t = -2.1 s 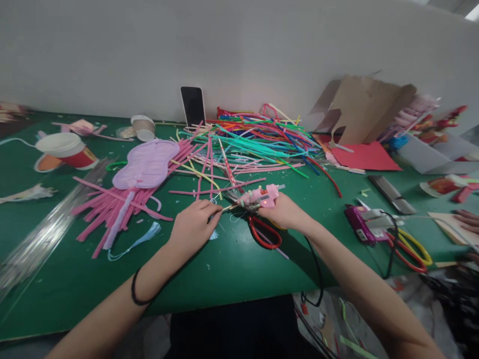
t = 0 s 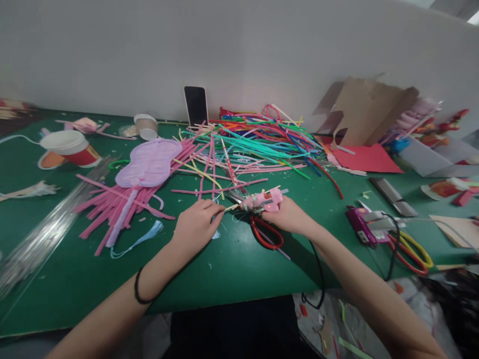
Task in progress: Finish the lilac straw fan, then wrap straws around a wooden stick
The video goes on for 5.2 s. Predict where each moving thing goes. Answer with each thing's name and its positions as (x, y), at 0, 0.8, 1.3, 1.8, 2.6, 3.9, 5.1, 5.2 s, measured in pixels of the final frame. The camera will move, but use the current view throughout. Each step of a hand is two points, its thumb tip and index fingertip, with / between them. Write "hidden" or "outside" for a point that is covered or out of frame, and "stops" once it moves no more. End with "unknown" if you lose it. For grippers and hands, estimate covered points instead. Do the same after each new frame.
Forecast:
pink hot glue gun: (269, 201) (269, 201) (273, 200) (310, 201) (316, 210) stops
right hand: (264, 215)/(260, 213) (265, 214)/(261, 213) (268, 212)/(265, 211) (303, 208)/(315, 203) (250, 202)/(246, 203) stops

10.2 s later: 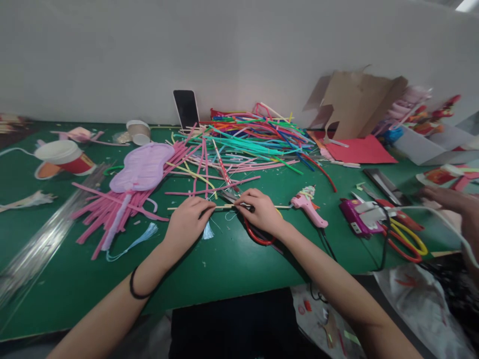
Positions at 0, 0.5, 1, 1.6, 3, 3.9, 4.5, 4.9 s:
right hand: (238, 207)/(234, 207) (239, 207)/(234, 208) (238, 207)/(234, 208) (239, 207)/(233, 209) (232, 204)/(229, 203) (226, 199)/(230, 209) (224, 205)/(226, 207) (224, 205)/(226, 208)

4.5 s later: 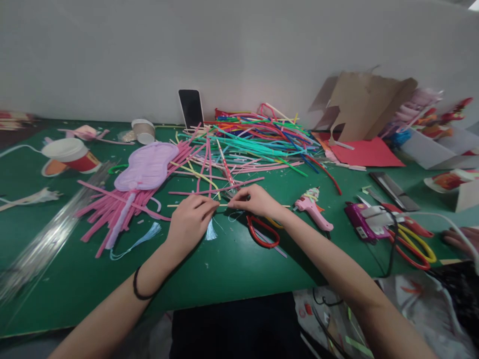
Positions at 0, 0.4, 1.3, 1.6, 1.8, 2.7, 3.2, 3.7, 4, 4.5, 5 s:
right hand: (228, 206)/(229, 208) (228, 206)/(229, 209) (228, 208)/(229, 209) (226, 208)/(228, 208) (227, 203)/(228, 207) (232, 187)/(230, 201) (233, 192)/(232, 195) (233, 190)/(232, 191) (243, 179)/(245, 198) (246, 176)/(250, 196) (245, 182)/(246, 190)

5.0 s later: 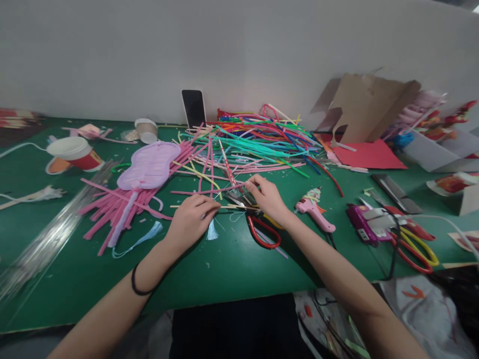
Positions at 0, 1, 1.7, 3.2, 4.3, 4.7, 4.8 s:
right hand: (247, 182)/(247, 191) (250, 177)/(250, 193) (245, 188)/(243, 190) (239, 211)/(238, 209) (234, 211)/(236, 209) stops

